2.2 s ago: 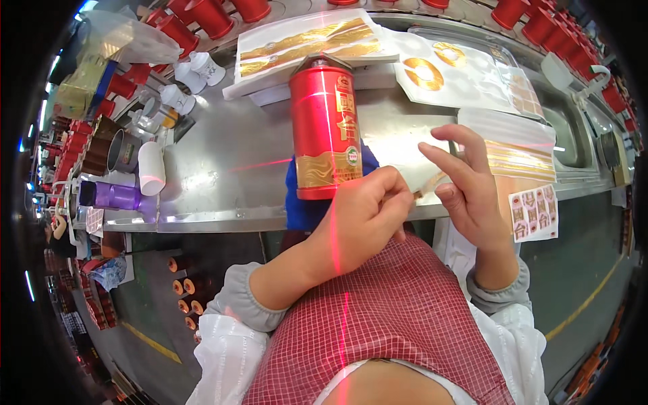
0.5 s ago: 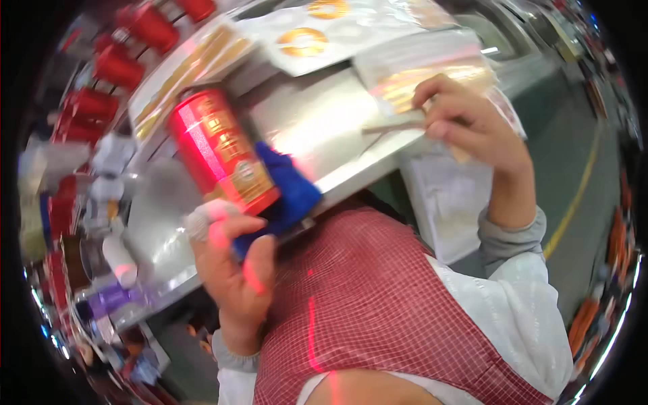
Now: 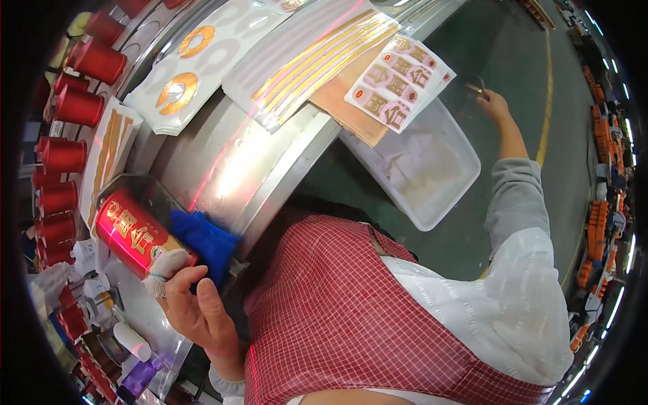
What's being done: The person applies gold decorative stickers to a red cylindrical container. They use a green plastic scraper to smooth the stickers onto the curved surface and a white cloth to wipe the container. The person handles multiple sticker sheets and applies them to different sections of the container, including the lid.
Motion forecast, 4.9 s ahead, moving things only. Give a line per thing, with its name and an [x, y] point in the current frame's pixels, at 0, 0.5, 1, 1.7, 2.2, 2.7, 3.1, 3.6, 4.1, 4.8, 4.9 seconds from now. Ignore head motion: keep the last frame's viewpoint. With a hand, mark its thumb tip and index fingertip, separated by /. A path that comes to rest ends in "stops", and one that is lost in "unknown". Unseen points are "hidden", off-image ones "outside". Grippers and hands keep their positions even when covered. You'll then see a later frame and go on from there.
red bottle with gold decorations: [140, 236] [140, 236] [140, 236] [140, 236] [145, 245] [126, 269] [133, 261] [140, 251] [140, 254] stops
green plastic scraper: hidden hidden [365, 64] [339, 66] [283, 92] [148, 237] [191, 237] [202, 222] [210, 216] stops
thin gold sticker strip: [332, 79] [332, 79] [332, 79] [302, 96] [219, 178] [144, 360] [158, 324] [162, 307] [164, 304] [169, 295] [157, 310]
narrow strip of backing film: [477, 87] [465, 131] hidden hidden hidden hidden hidden hidden hidden hidden hidden
left hand: [200, 281]/[199, 270] [195, 281]/[195, 270] [213, 277]/[209, 270] [213, 290]/[210, 283] [199, 278]/[149, 276] [190, 298]/[142, 271] [181, 296]/[181, 292] [177, 282]/[165, 277] [179, 280]/[162, 273] [178, 299]/[167, 298] [187, 299]/[178, 302]
right hand: [478, 93]/[480, 94] [471, 101]/[474, 95] [371, 84]/[349, 73] [340, 90]/[324, 78] [295, 133]/[288, 132] [195, 274]/[178, 278] [202, 264]/[204, 253] [203, 246]/[209, 235] [209, 238]/[212, 228] stops

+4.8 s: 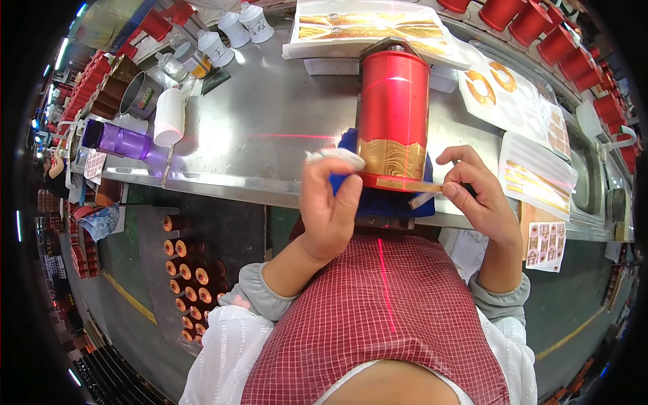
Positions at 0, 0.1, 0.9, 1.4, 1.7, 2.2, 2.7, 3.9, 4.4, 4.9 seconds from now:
thin gold sticker strip: [410, 185] [414, 186] [419, 186] [434, 187] [437, 186] [433, 185] [427, 183] [420, 184] stops
left hand: [358, 181]/[350, 167] [371, 194]/[370, 187] [374, 195]/[367, 176] [378, 208]/[394, 211] [382, 206]/[402, 211] [377, 204]/[392, 210] [369, 202]/[385, 209] [367, 208]/[383, 211] [368, 211]/[387, 211] [372, 207]/[389, 213]
right hand: [445, 191]/[449, 191] [446, 190]/[449, 192] [462, 199]/[467, 200] [475, 195]/[475, 201] [473, 192]/[474, 200] [467, 188]/[466, 194] [460, 187]/[466, 196] [454, 186]/[452, 193] [450, 190]/[457, 196] [444, 186]/[452, 193]

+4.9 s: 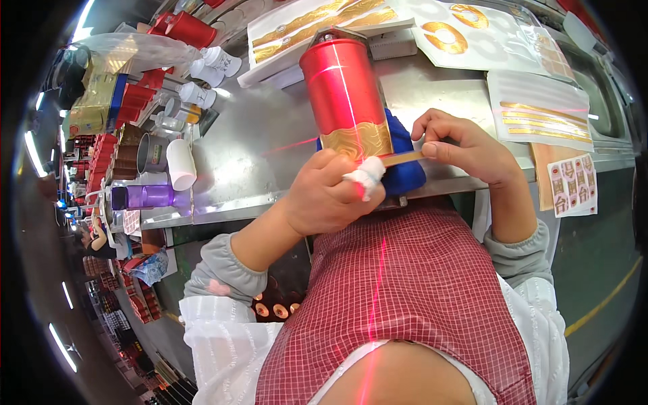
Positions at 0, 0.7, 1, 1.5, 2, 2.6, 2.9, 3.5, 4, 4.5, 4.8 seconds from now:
thin gold sticker strip: [400, 158] [385, 162] [397, 159] [393, 157] [384, 159] [363, 168] [366, 167] [358, 168] stops
left hand: [361, 194]/[375, 195] [357, 191]/[368, 190] [363, 190]/[380, 193] [375, 191]/[382, 196] [359, 194]/[376, 196] [356, 177]/[327, 131] [342, 162]/[305, 120] [387, 190]/[396, 166] [361, 171]/[326, 128] [365, 177]/[323, 128] [363, 173]/[317, 128]
right hand: [425, 153]/[438, 157] [410, 156]/[422, 160] [408, 157]/[420, 160] [404, 158]/[414, 159] [411, 157]/[422, 159] [392, 174]/[406, 155] [391, 171]/[406, 154] [403, 161]/[400, 144] [398, 144]/[396, 118] stops

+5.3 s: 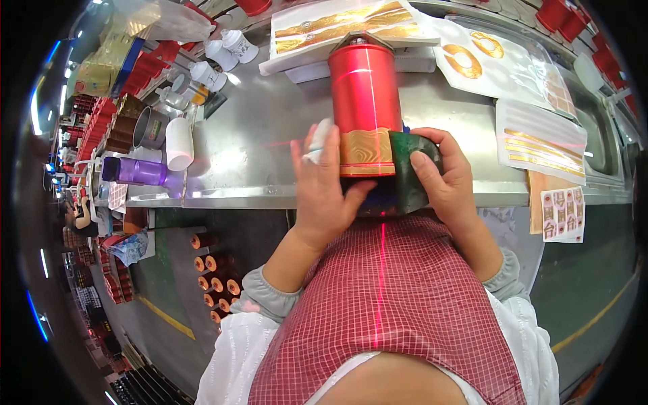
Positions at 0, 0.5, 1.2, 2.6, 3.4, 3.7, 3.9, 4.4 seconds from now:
red bottle with gold decorations: [366, 109] [365, 106] [368, 103] [326, 159] [344, 142] [345, 146] [362, 136] [371, 111]
green plastic scraper: [413, 170] [419, 169] [451, 164] hidden hidden hidden hidden [472, 66]
thin gold sticker strip: [367, 171] [372, 169] [394, 168] [339, 233] [361, 212] [360, 216] [369, 206] [378, 177]
left hand: [371, 175]/[331, 123] [347, 189]/[340, 167] [372, 184]/[384, 176] [292, 192]/[295, 180] [312, 177]/[313, 166] [310, 183]/[311, 164] [322, 178]/[325, 159] [372, 180]/[346, 127]
right hand: [413, 154]/[414, 132] [421, 151]/[417, 133] [453, 154]/[452, 128] [545, 59]/[551, 61] [548, 62]/[552, 63] [552, 60]/[554, 60] [545, 46]/[549, 46] [454, 76]/[455, 76]

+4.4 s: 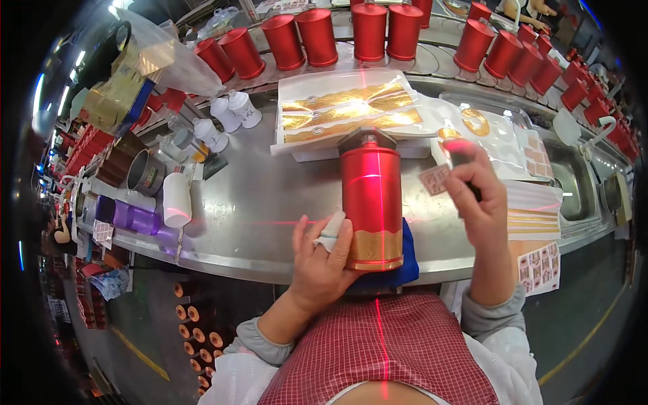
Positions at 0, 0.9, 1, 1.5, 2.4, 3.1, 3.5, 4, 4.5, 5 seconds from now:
green plastic scraper: [464, 172] [406, 186] [402, 183] [407, 183] [405, 184] [404, 184] [406, 183] [406, 183] [351, 191] [370, 203]
square gold character sticker: [435, 180] [374, 195] [371, 191] [373, 193] [371, 195] [372, 195] [371, 196] [372, 194] stops
left hand: [369, 266]/[350, 222] [357, 205]/[350, 185] [360, 193]/[343, 166] [363, 184]/[340, 155] [363, 188]/[338, 157] [364, 189]/[339, 159] [356, 187]/[338, 158] [362, 188]/[340, 157] [328, 182]/[328, 158] [321, 188]/[327, 160]
right hand: [448, 182]/[449, 182] [385, 200]/[394, 193] [381, 191]/[389, 184] [383, 186]/[395, 179] [378, 191]/[395, 181] [378, 190]/[395, 181] [379, 189]/[396, 180] [380, 185]/[395, 176] [376, 193]/[372, 187] [375, 204]/[375, 190]

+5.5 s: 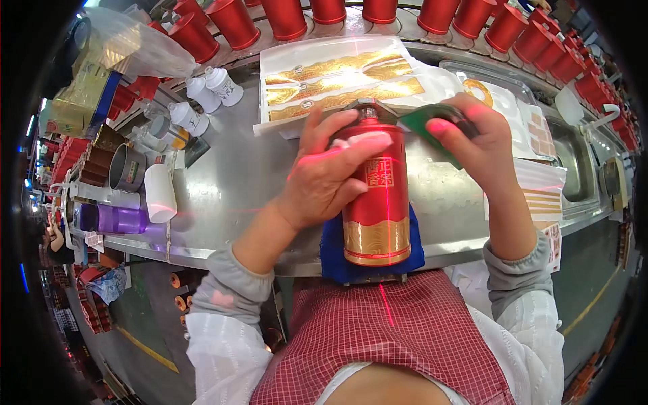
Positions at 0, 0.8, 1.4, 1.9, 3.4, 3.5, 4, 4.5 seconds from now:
red bottle with gold decorations: [375, 192] [374, 192] [378, 192] [377, 192] [232, 322] [236, 322] [241, 330] hidden
green plastic scraper: [437, 128] [442, 152] hidden hidden [304, 210] [328, 190] hidden hidden
thin gold sticker strip: [378, 260] [378, 259] [390, 254] [378, 254] hidden hidden hidden hidden
left hand: [373, 192]/[379, 144] [344, 203]/[349, 149] [364, 284]/[375, 250] [328, 218]/[336, 191] [233, 319]/[231, 323] [237, 320]/[237, 325] [245, 326]/[242, 326] [198, 326]/[193, 324]
right hand: [428, 128]/[433, 119] [436, 152]/[433, 129] [406, 266]/[421, 208] [389, 251]/[411, 197] [299, 201]/[275, 184] [320, 174]/[299, 158] outside outside

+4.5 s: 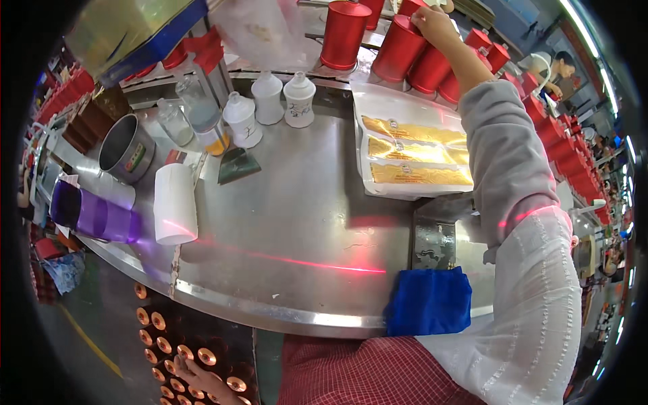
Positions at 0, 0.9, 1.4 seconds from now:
plain red bottle: [399, 49] [411, 239] [388, 255]
left hand: [184, 360]/[176, 355] [412, 206]/[424, 196] [418, 258]/[353, 199]
right hand: [413, 19]/[415, 14] [471, 191]/[443, 170] [428, 268]/[413, 218]

